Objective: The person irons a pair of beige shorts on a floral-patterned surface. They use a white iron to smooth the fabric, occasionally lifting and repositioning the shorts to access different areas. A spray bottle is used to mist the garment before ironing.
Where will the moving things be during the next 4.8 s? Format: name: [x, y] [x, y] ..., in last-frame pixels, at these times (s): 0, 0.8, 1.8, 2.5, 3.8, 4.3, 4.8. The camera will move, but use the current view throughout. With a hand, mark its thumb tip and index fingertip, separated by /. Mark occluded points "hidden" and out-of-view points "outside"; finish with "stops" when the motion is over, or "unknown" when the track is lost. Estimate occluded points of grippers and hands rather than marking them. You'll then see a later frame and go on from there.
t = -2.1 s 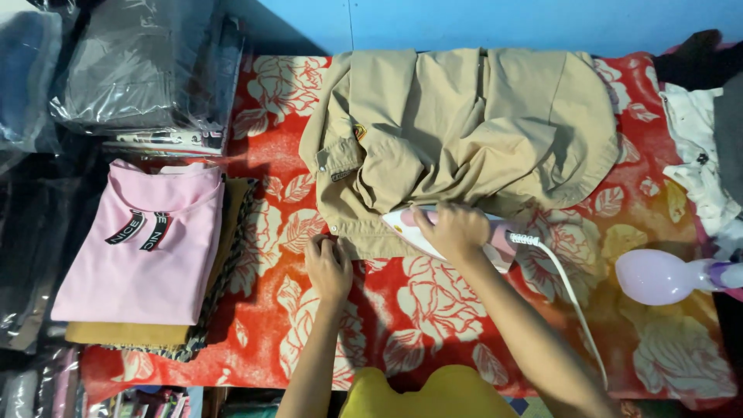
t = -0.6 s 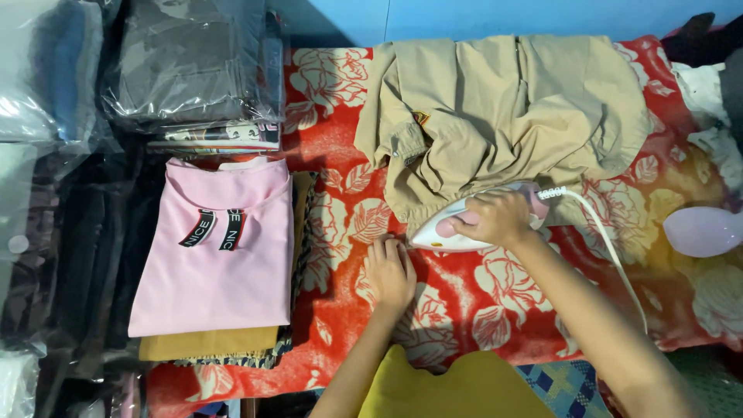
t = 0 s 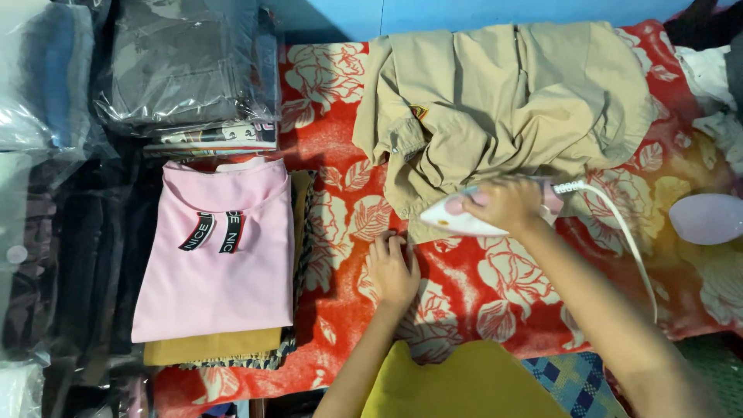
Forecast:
white and pink iron: [491, 209] [568, 208] [559, 213] [544, 211] [489, 210] [478, 212] [488, 213]
left hand: [410, 249]/[403, 246] [411, 248]/[407, 240] [478, 252]/[452, 210] [469, 246]/[449, 211] [460, 269]/[424, 242] stops
right hand: [460, 197]/[486, 197] [540, 182]/[560, 188] [528, 206]/[548, 203] [511, 193]/[532, 190] [453, 216]/[474, 198] [444, 221]/[466, 202] [448, 218]/[475, 203]

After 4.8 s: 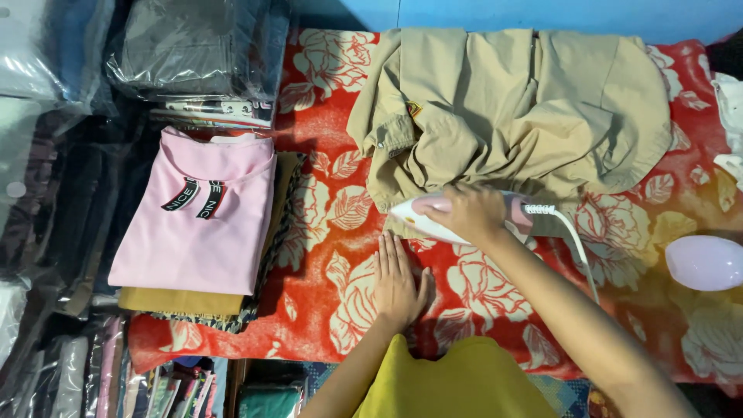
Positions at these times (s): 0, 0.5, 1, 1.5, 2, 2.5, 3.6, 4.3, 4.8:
white and pink iron: [460, 216] [451, 222] [433, 223] [444, 219] [522, 221] [577, 227] [567, 227] [526, 224] [490, 216]
left hand: [429, 271]/[395, 237] [390, 254]/[357, 233] [382, 252]/[356, 233] [392, 254]/[361, 230] [439, 260]/[415, 219] [440, 260]/[417, 219] [441, 260]/[418, 219] [440, 260]/[416, 219] [434, 261]/[411, 224]
right hand: [419, 216]/[450, 205] [414, 225]/[438, 210] [396, 230]/[422, 217] [407, 222]/[433, 209] [487, 215]/[514, 200] [558, 199]/[581, 207] [545, 206]/[565, 209] [498, 201]/[516, 205] [458, 202]/[484, 204]

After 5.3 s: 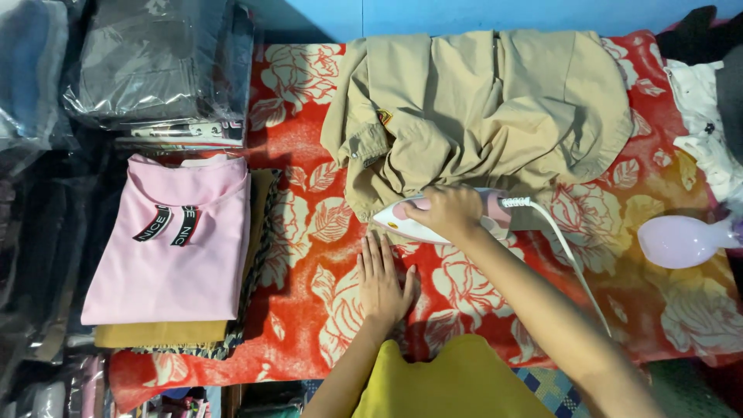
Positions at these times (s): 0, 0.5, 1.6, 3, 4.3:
white and pink iron: [440, 215] [439, 214] [531, 218] [457, 224] [430, 226]
left hand: [416, 269]/[383, 237] [415, 269]/[382, 237] [418, 270]/[384, 238] [412, 269]/[373, 242] [396, 266]/[357, 247]
right hand: [406, 206]/[434, 204] [404, 205]/[430, 203] [503, 204]/[528, 205] [423, 214]/[449, 214] [396, 219]/[423, 216]

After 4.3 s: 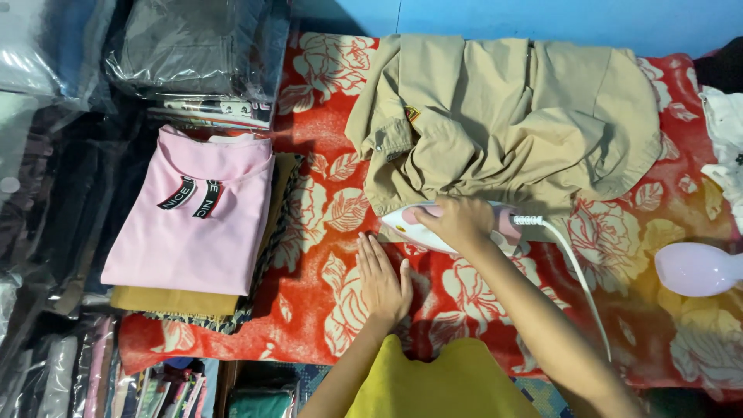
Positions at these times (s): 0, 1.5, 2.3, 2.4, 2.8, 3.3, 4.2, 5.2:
white and pink iron: [448, 225] [579, 236] [541, 230] [526, 230] [464, 222] [453, 223] [568, 237] [492, 221]
left hand: [408, 262]/[373, 239] [420, 258]/[392, 224] [422, 259]/[392, 223] [421, 259]/[391, 224] [410, 252]/[379, 224] [395, 250]/[369, 224] [424, 257]/[406, 225] [418, 254]/[393, 224]
right hand: [416, 215]/[441, 216] [560, 201]/[581, 212] [516, 208]/[536, 213] [500, 209]/[522, 213] [430, 206]/[454, 209] [418, 216]/[443, 217] [545, 219]/[567, 222] [456, 206]/[481, 210]

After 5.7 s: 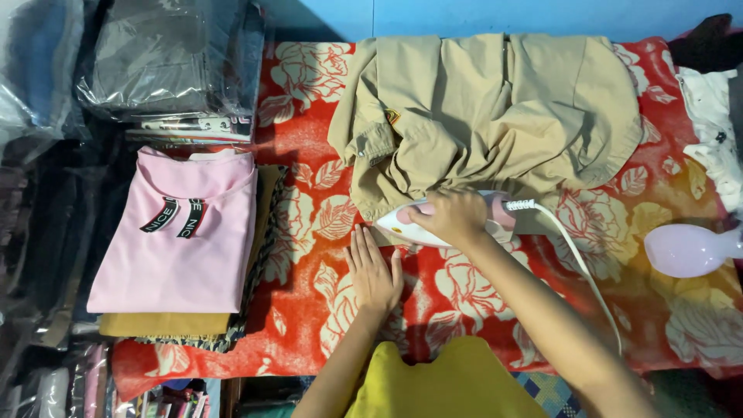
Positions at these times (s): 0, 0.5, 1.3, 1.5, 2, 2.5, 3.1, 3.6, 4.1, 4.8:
white and pink iron: [443, 218] [430, 226] [497, 217] [540, 215] [518, 223] [446, 218] [438, 220] [426, 225] [530, 215] [451, 216]
left hand: [401, 253]/[367, 230] [373, 257]/[351, 231] [415, 262]/[393, 229] [417, 262]/[393, 230] [416, 261]/[392, 229] [402, 253]/[369, 229] [390, 255]/[363, 230] [383, 256]/[358, 229] [416, 261]/[393, 229] [396, 254]/[367, 229]
right hand: [410, 215]/[435, 211] [389, 228]/[415, 221] [465, 206]/[491, 203] [515, 196]/[540, 198] [490, 206]/[514, 207] [412, 211]/[438, 209] [404, 216]/[431, 213] [387, 222]/[415, 216] [504, 197]/[529, 196] [417, 209]/[443, 206]

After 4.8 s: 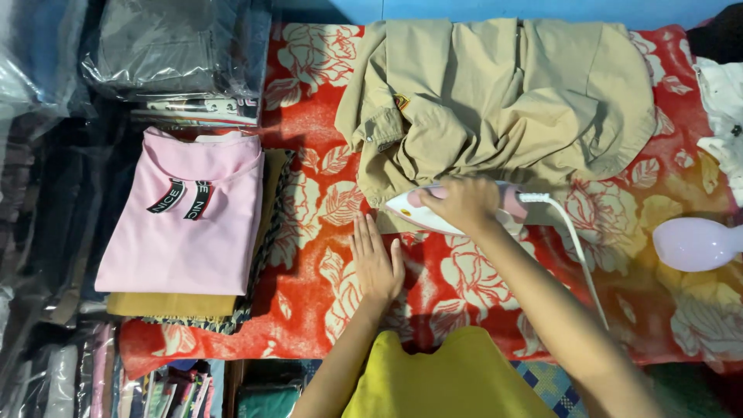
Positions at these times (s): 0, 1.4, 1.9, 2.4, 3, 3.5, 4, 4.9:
white and pink iron: [454, 206] [468, 215] [426, 219] [557, 212] [462, 211] [428, 219] [550, 212] [445, 204]
left hand: [398, 243]/[370, 217] [379, 243]/[355, 217] [382, 250]/[356, 221] [401, 250]/[382, 222] [389, 246]/[364, 219] [378, 251]/[353, 222] [407, 252]/[386, 222] [393, 245]/[377, 224]
right hand: [421, 197]/[447, 195] [435, 200]/[460, 200] [383, 219]/[412, 212] [535, 185]/[561, 190] [428, 197]/[454, 197] [388, 223]/[413, 214] [523, 194]/[551, 194] [412, 190]/[441, 189]

